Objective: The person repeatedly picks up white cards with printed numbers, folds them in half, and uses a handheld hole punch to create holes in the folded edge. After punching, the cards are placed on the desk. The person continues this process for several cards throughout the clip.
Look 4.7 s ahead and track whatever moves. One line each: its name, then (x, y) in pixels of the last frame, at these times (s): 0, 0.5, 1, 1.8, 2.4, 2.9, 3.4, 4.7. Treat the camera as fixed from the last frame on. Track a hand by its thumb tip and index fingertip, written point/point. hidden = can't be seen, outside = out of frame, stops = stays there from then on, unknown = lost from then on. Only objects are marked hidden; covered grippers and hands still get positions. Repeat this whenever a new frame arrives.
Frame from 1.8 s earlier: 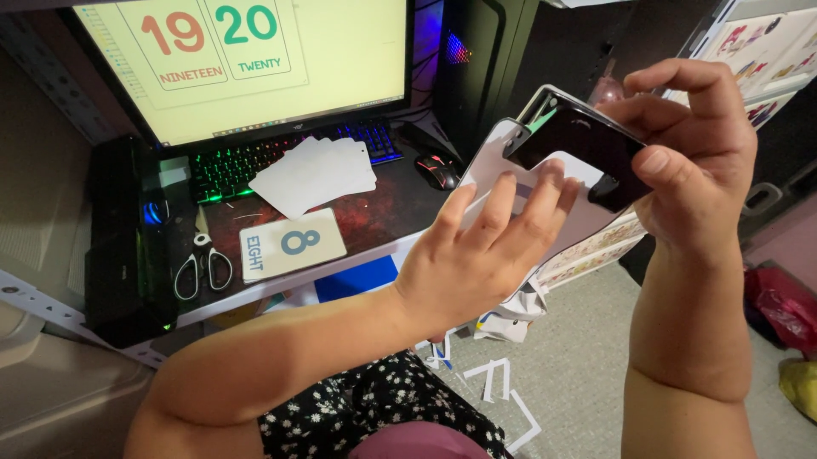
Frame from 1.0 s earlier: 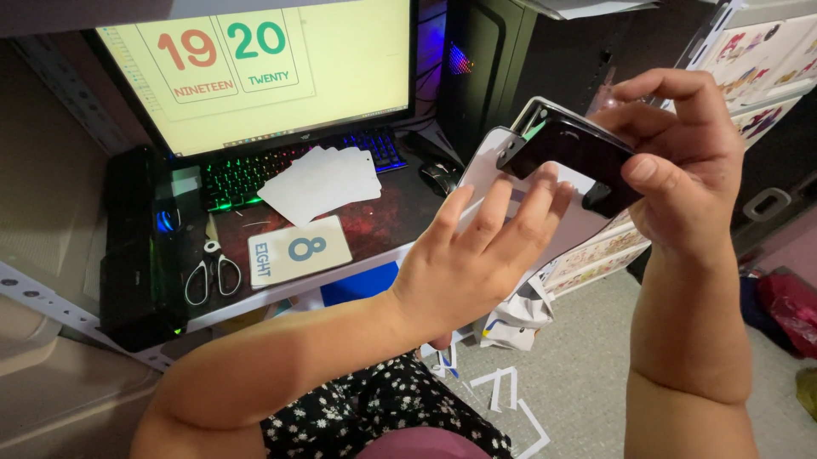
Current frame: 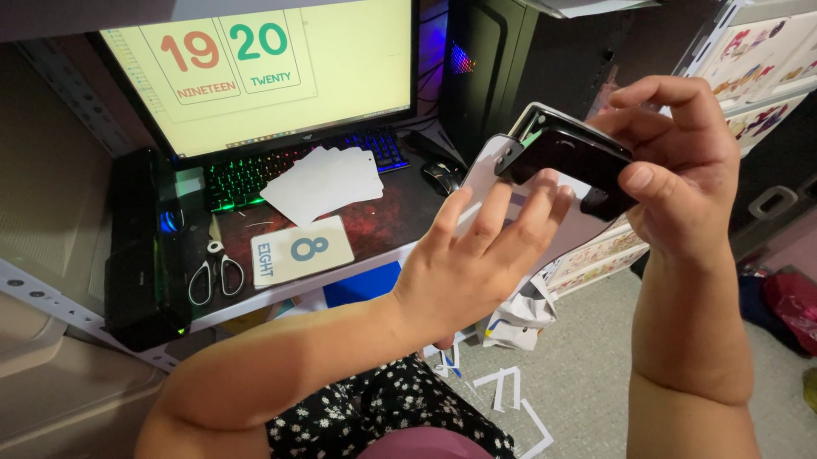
black handheld hole punch: (568, 158) (557, 157) (549, 156) (472, 192) (408, 211) stops
white card with purple 7: (525, 215) (514, 213) (504, 211) (411, 255) (312, 256) (296, 189) stops
white card with blue 8: (303, 251) (303, 251) (303, 251) (303, 251) (303, 251) (303, 251) (285, 248) (286, 246)
left hand: (537, 233)/(565, 191) (527, 227)/(555, 186) (515, 217)/(549, 179) (457, 241)/(480, 205) (318, 252)/(309, 214) (315, 204)/(308, 191) (284, 318)/(287, 265) (331, 285)/(347, 264)
right hand: (630, 175)/(631, 103) (611, 171)/(611, 106) (602, 168)/(602, 110) (503, 185)/(517, 172) (417, 206)/(425, 204) (413, 211)/(420, 195) stops

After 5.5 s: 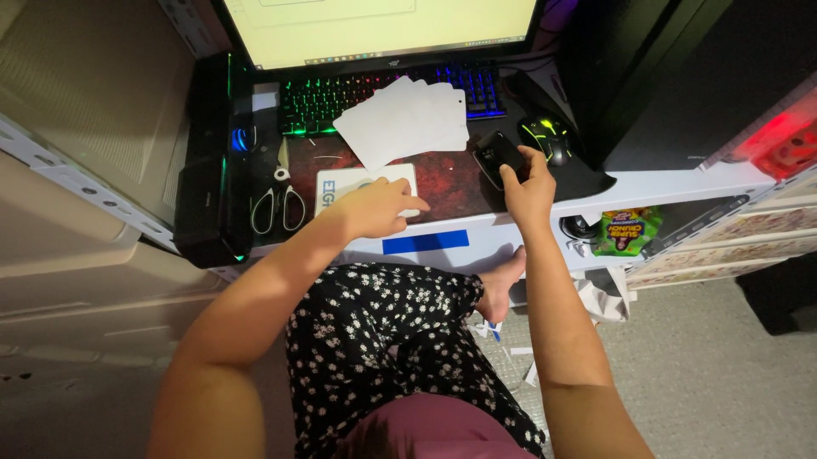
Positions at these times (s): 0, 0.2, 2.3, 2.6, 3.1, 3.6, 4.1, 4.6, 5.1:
white card with blue 8: (366, 194) (368, 194) (509, 277) (578, 392) (476, 391) (415, 359) (403, 374) (405, 360) (402, 365)
left hand: (402, 221)/(421, 209) (401, 222)/(419, 210) (375, 226)/(370, 205) (392, 288)/(393, 271) (427, 309)/(435, 296) (429, 286)/(429, 264) (431, 292)/(432, 268) (434, 288)/(438, 270) (430, 289)/(435, 276)
right hand: (505, 167)/(520, 149) (505, 168)/(521, 149) (413, 430)/(402, 384) (442, 319)/(513, 226) (430, 338)/(449, 246) (437, 316)/(447, 280) (422, 331)/(420, 303) (454, 294)/(446, 279) (454, 299)/(447, 275)

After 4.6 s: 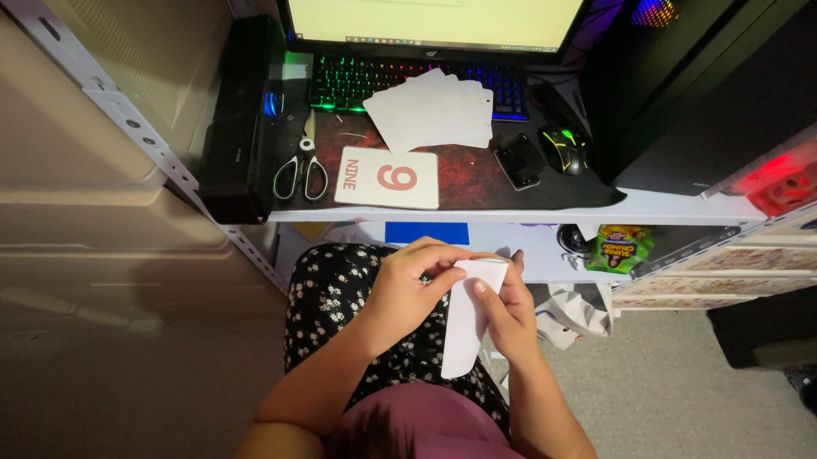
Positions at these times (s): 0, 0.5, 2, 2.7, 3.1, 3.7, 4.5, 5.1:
black handheld hole punch: (520, 162) (520, 162) (520, 162) (520, 162) (508, 157) (537, 223) (514, 256) (524, 259)
white card with blue 8: (468, 315) (469, 317) (463, 315) (451, 289) (415, 262) (441, 278) (431, 299) (458, 291)
left hand: (464, 268)/(471, 251) (460, 269)/(468, 256) (461, 267)/(465, 260) (438, 262)/(435, 247) (405, 236)/(429, 220) (449, 262)/(461, 253) (460, 263)/(472, 241) (469, 272)/(505, 273)
right hand: (477, 279)/(469, 265) (477, 283)/(472, 261) (498, 268)/(488, 262) (511, 229)/(492, 233) (510, 158)/(528, 149) (522, 239)/(592, 203) (511, 271)/(532, 220) (563, 267)/(542, 217)

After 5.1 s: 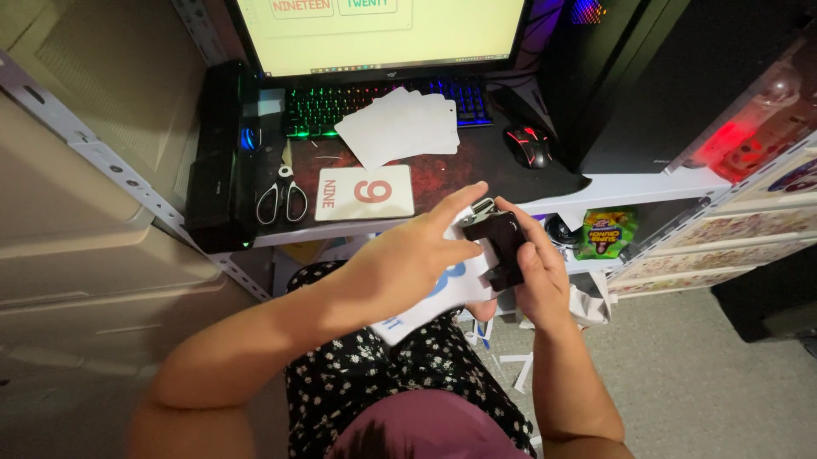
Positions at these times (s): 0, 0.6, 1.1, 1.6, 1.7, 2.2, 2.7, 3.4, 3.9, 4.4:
black handheld hole punch: (494, 242) (529, 218) (574, 196) (580, 196) (579, 196) (584, 192) (584, 194) (580, 197) (592, 184) (599, 180)
white card with blue 8: (434, 278) (466, 244) (506, 228) (511, 226) (512, 226) (515, 223) (517, 223) (515, 226) (523, 218) (531, 213)
left hand: (441, 259)/(474, 256) (517, 292)/(496, 243) (506, 259)/(557, 225) (502, 260)/(565, 223) (504, 260)/(565, 222) (506, 256)/(568, 217) (519, 257)/(567, 220) (537, 256)/(557, 219) (547, 261)/(576, 211) (548, 250)/(586, 203)
right hand: (528, 243)/(506, 202) (553, 222)/(543, 170) (613, 197)/(603, 131) (618, 195)/(608, 130) (616, 197)/(607, 130) (620, 189)/(609, 126) (616, 193)/(608, 125) (608, 196)/(601, 131) (614, 185)/(613, 119) (625, 174)/(619, 111)

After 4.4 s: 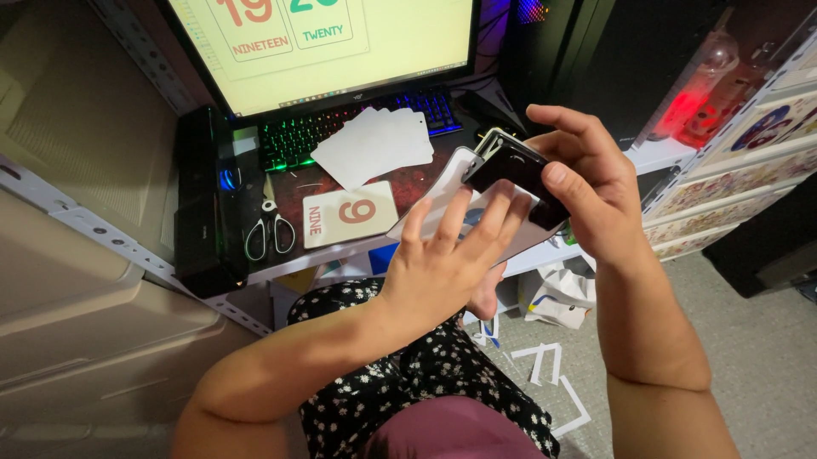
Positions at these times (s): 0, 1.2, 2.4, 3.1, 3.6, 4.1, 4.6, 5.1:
black handheld hole punch: (518, 177) (473, 189) (444, 185) (450, 183) (450, 182) (450, 181) (449, 180) (449, 168)
white card with blue 8: (467, 217) (384, 247) (326, 113) stops
white card with red 9: (350, 213) (350, 213) (332, 212) (334, 210) (332, 211) (333, 208) (344, 197) (434, 225)
left hand: (500, 248)/(521, 198) (398, 254)/(387, 209) (325, 260)/(326, 223) (377, 238)/(386, 212) (370, 244)/(381, 223) (366, 230)/(360, 239) (362, 211)/(356, 212) (447, 257)/(444, 258)
right hand: (548, 166)/(535, 108) (479, 180)/(485, 161) (445, 173)/(456, 160) (448, 171)/(459, 161) (448, 171)/(459, 161) (449, 170)/(459, 161) (452, 167)/(466, 152) (430, 291)/(439, 248)

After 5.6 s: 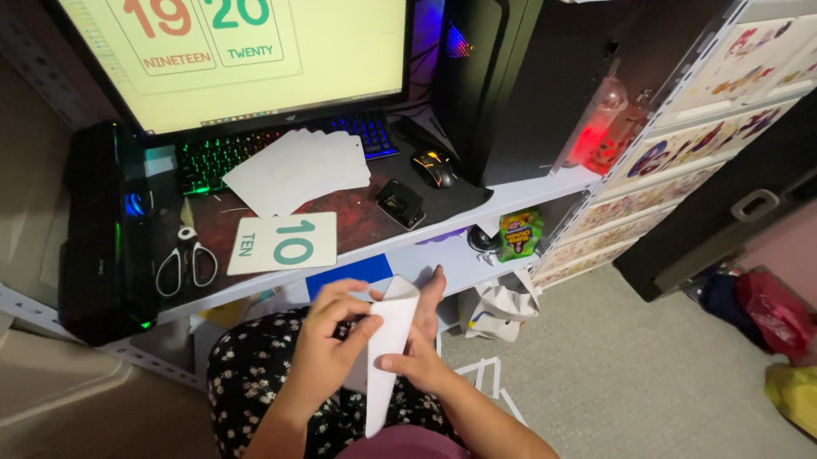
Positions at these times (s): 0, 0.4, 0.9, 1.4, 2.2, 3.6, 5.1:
white card with red 9: (387, 351) (375, 380) (377, 363) (386, 367) (384, 375) (378, 378) (362, 358)
left hand: (375, 320)/(376, 317) (352, 327)/(358, 327) (351, 324)/(348, 296) (359, 320)/(358, 304) (352, 333)/(352, 316) (346, 334)/(346, 323) (334, 328)/(333, 318)
right hand: (378, 360)/(384, 297) (366, 383)/(351, 370) (365, 348)/(360, 311) (378, 346)/(379, 299) (386, 334)/(379, 309) (383, 337)/(380, 310) (396, 303)/(388, 302)

